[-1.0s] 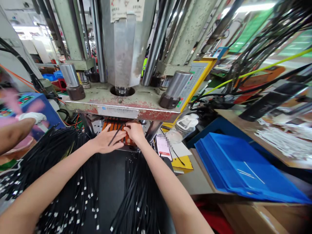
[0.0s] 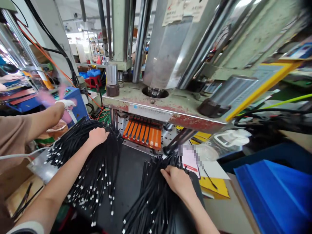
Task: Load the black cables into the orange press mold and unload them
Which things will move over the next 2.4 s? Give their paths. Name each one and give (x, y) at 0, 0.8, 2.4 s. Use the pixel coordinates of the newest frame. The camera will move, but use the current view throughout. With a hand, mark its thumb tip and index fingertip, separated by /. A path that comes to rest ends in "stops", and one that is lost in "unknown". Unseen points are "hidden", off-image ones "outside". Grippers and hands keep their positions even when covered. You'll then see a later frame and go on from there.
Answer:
left hand: (109, 131)/(104, 133) (136, 137)/(134, 139) (151, 148)/(158, 144)
right hand: (164, 169)/(167, 176) (150, 164)/(146, 165) (158, 127)/(156, 131)

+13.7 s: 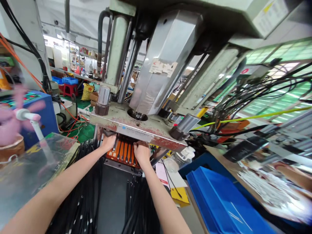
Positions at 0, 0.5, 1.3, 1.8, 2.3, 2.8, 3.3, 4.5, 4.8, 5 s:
bunch of black cables: (123, 151) (124, 149) (132, 180) (48, 175) (38, 162) (33, 168) stops
black cable: hidden hidden hidden hidden hidden hidden (96, 203) (125, 140) (110, 137) (110, 139)
black cable: hidden hidden hidden hidden hidden hidden (134, 214) (128, 141) (113, 137) (114, 140)
right hand: (135, 143)/(135, 144) (134, 139)/(134, 141) (143, 164)/(139, 166) unknown

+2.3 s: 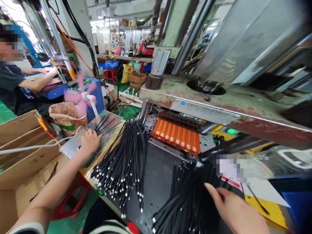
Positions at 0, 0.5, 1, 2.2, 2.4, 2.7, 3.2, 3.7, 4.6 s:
black cable: hidden hidden (145, 167) (181, 117) (157, 114) (158, 117) (158, 121) (158, 126) (158, 126)
black cable: hidden hidden (182, 193) (186, 118) (162, 115) (162, 118) (163, 123) (164, 127) (164, 127)
black cable: hidden hidden hidden hidden hidden hidden hidden (175, 185) (186, 185)
left hand: (101, 136)/(95, 134) (122, 131)/(120, 133) (145, 139)/(141, 142) (199, 113)/(197, 113) (164, 129)/(165, 125) (154, 141)/(162, 134) unknown

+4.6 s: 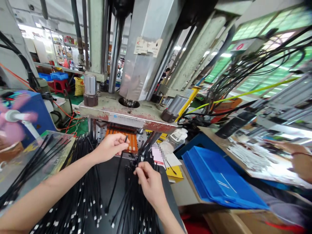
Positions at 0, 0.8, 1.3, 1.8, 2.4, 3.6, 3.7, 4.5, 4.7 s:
black cable: (117, 172) (124, 139) (112, 136) (111, 142) (116, 141) stops
black cable: (134, 185) (126, 139) (116, 136) (116, 143) (120, 142) stops
black cable: hidden hidden hidden hidden hidden (131, 133) (138, 124) (122, 143) (122, 143)
black cable: hidden hidden hidden hidden (129, 191) (133, 134) (140, 125) (126, 144) (123, 145)
left hand: (129, 146)/(128, 145) (135, 130)/(131, 128) (113, 158)/(121, 148) (122, 128)/(123, 128) (88, 140)/(84, 142) (141, 124)/(138, 122) (133, 137)/(133, 132) (129, 132)/(129, 131) unknown
right hand: (138, 166)/(137, 170) (115, 147)/(115, 149) (118, 136)/(116, 135) (118, 138)/(119, 140) (140, 160)/(141, 166) (123, 144)/(125, 150) (126, 135)/(127, 140) (126, 139)/(127, 140) (128, 141)/(128, 142)

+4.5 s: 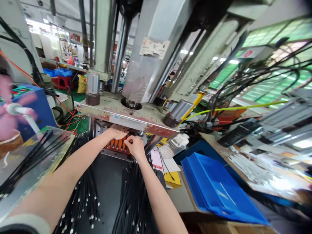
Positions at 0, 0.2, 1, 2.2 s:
black cable: hidden hidden (133, 158) (138, 143)
right hand: (126, 140)/(127, 142) (128, 142)/(128, 143) (134, 165)/(135, 163) (132, 158)/(129, 165)

